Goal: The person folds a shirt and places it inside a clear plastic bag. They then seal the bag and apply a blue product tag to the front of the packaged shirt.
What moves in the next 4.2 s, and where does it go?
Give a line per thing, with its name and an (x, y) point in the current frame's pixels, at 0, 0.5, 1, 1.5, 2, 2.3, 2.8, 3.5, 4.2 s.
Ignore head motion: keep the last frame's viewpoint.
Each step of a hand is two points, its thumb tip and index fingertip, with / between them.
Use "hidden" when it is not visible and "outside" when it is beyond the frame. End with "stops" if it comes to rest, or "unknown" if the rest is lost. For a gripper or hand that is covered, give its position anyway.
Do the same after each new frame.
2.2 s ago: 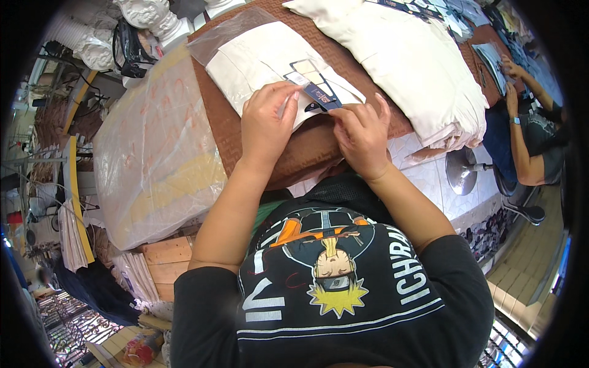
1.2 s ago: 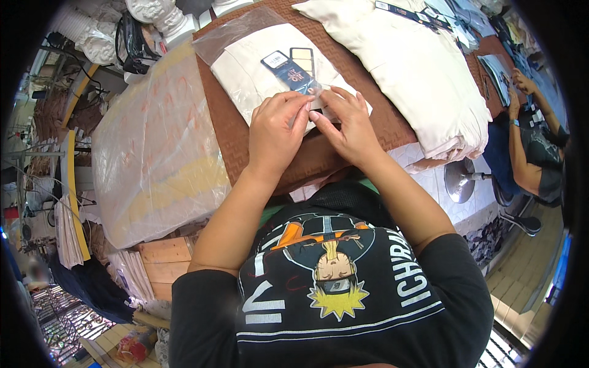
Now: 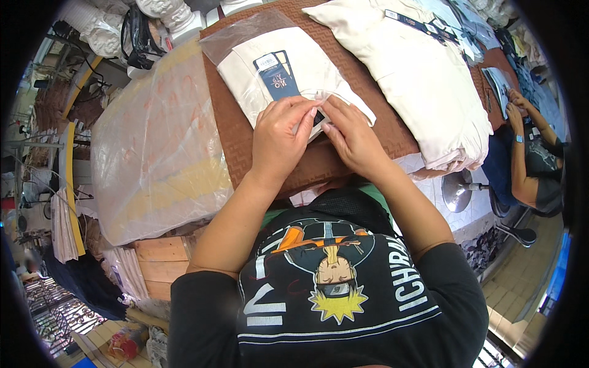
folded cream shirt: (288, 76) (285, 77) (284, 78) (285, 80) (290, 79) (295, 81) (289, 95) (276, 75) (269, 69)
clear plastic bag: (272, 63) (270, 63) (269, 66) (270, 67) (273, 66) (278, 67) (278, 81) (272, 74) (271, 79)
blue product tags: (277, 75) (277, 75) (276, 72) (282, 74) (273, 60) stops
left hand: (311, 113)/(316, 104) (312, 111)/(315, 103) (313, 117)/(315, 108) (313, 119)/(317, 110) (308, 124)/(316, 104) (325, 113)/(328, 99) (336, 141)/(350, 129) (341, 136)/(349, 126) (357, 142)/(357, 114)
right hand: (324, 129)/(318, 105) (309, 144)/(304, 117) (291, 145)/(292, 107) (299, 152)/(299, 111) (321, 161)/(330, 120) (338, 136)/(328, 132) (327, 138)/(316, 138) (323, 105)/(313, 105) (322, 92)/(305, 101)

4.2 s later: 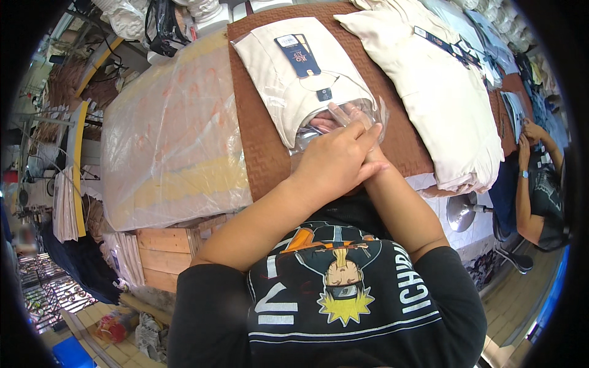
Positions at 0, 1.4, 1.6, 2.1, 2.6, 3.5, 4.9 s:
folded cream shirt: (302, 74) (317, 77) (316, 87) (316, 87) (309, 81) (316, 91) (311, 68)
clear plastic bag: (306, 85) (318, 94) (323, 105) (324, 120) (318, 95) (328, 107) (316, 83)
blue product tags: (298, 55) (298, 55) (298, 55) (298, 55) (298, 55) (313, 71) hidden
left hand: (380, 158)/(384, 131) (336, 149)/(335, 118) (330, 192)/(332, 161) outside (264, 98)/(246, 91) (303, 133)/(293, 119) (261, 75)/(261, 77)
right hand: (348, 102)/(330, 108) (354, 131)/(362, 99) (380, 155)/(387, 124) (468, 358)/(464, 347) (371, 87)/(371, 80) (322, 101)/(327, 88) (369, 64)/(360, 68)

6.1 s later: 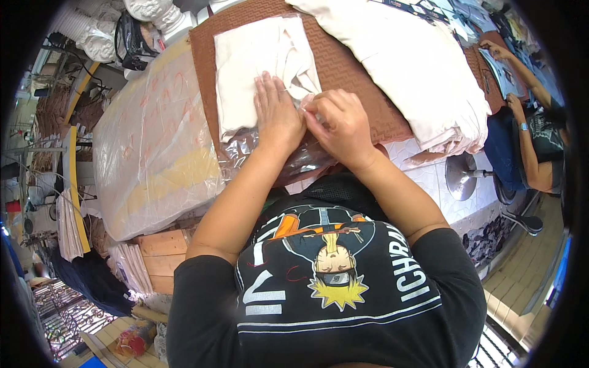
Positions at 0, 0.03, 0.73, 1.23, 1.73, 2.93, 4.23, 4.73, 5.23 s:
folded cream shirt: (265, 74) (266, 73) (277, 68) (279, 70) (280, 71) (259, 91) (254, 96) (260, 88) (268, 94)
clear plastic bag: (267, 92) (268, 91) (280, 84) (281, 87) (281, 89) (254, 108) (248, 114) (253, 108) (265, 104)
left hand: (306, 100)/(273, 76) (309, 100)/(277, 74) (326, 118)/(314, 82) (315, 121)/(313, 91) (318, 130)/(325, 100) (271, 171)/(289, 149) (277, 183)/(288, 151) (263, 154)/(267, 121) (302, 101)/(306, 72)
right hand: (309, 113)/(315, 112) (311, 115)/(317, 114) (325, 128)/(328, 121) (324, 130)/(325, 111) (326, 130)/(333, 126) (322, 56)/(333, 67) (315, 108)/(316, 100) (263, 168)/(263, 154) (254, 178)/(259, 172)

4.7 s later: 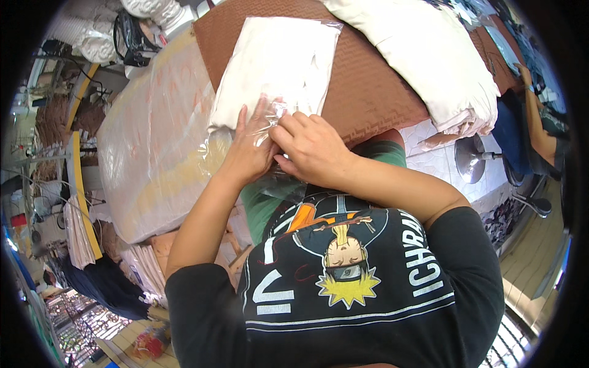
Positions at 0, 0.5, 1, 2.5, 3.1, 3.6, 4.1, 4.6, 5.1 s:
folded cream shirt: (276, 74) (280, 82) (288, 88) (296, 87) (293, 87) (290, 81) (289, 77) (281, 83) (283, 61)
clear plastic bag: (271, 94) (279, 91) (283, 99) (283, 105) (283, 104) (278, 98) (280, 95) (277, 99) (289, 82)
left hand: (280, 142)/(283, 108) (316, 86)/(318, 58) (330, 104)/(337, 74) (309, 171)/(323, 134) (295, 166)/(319, 142) (295, 174)/(310, 147) (295, 178)/(312, 149) (284, 194)/(295, 170) (246, 129)/(242, 113)
right hand: (284, 157)/(283, 141) (277, 167)/(282, 160) (359, 65)/(359, 58) (340, 63)/(325, 48) (348, 61)/(338, 43) (349, 54)/(338, 38) (339, 61)/(338, 39) (340, 51)/(346, 32) (340, 51)/(344, 53)

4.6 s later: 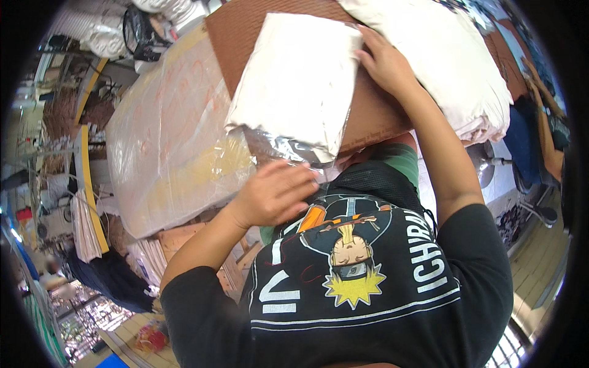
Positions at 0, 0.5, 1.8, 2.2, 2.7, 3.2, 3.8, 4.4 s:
folded cream shirt: (296, 81) (299, 59) (299, 58) (296, 55) (288, 59) (287, 61) (289, 63) (291, 65)
clear plastic bag: (292, 98) (305, 80) (304, 73) (301, 69) (293, 71) (292, 73) (294, 77) (299, 83)
left hand: (297, 194)/(309, 171) (260, 127)/(257, 110) (327, 160)/(336, 136) (323, 135)/(288, 100) (323, 169)/(309, 131) (323, 171)/(308, 132) (295, 140)/(288, 118) (338, 159)/(340, 142)
right hand: (358, 51)/(364, 32) (357, 51)/(361, 53) (324, 120)/(316, 86) (309, 129)/(311, 84) (303, 145)/(299, 93) (305, 141)/(300, 90) (299, 142)/(294, 98) (359, 136)/(353, 108)

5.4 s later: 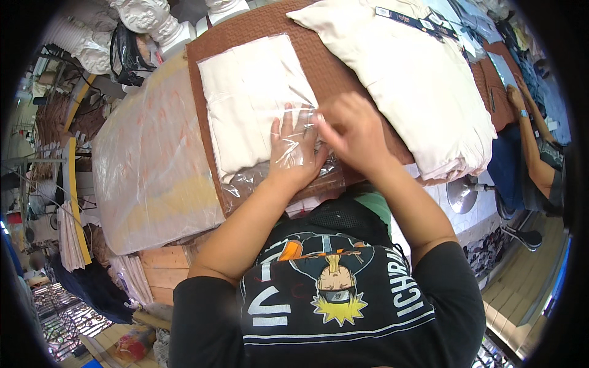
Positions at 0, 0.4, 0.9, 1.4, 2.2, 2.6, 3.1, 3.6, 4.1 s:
folded cream shirt: (260, 101) (258, 102) (258, 104) (259, 104) (261, 102) (260, 110) (254, 102) (254, 109) (254, 114)
clear plastic bag: (265, 116) (263, 116) (262, 119) (264, 120) (266, 121) (265, 124) (262, 120) (262, 125) (263, 134)
left hand: (324, 148)/(315, 118) (326, 146)/(319, 110) (324, 153)/(312, 116) (325, 158)/(317, 123) (332, 181)/(322, 154) (303, 166)/(299, 146) (257, 99)/(237, 78) unknown
right hand: (315, 123)/(324, 116) (291, 60)/(300, 57) (313, 91)/(316, 86) (314, 95)/(316, 88) (308, 96)/(310, 87) (322, 85)/(321, 77) (262, 79)/(264, 50) (244, 91)/(239, 67) (334, 127)/(340, 135)

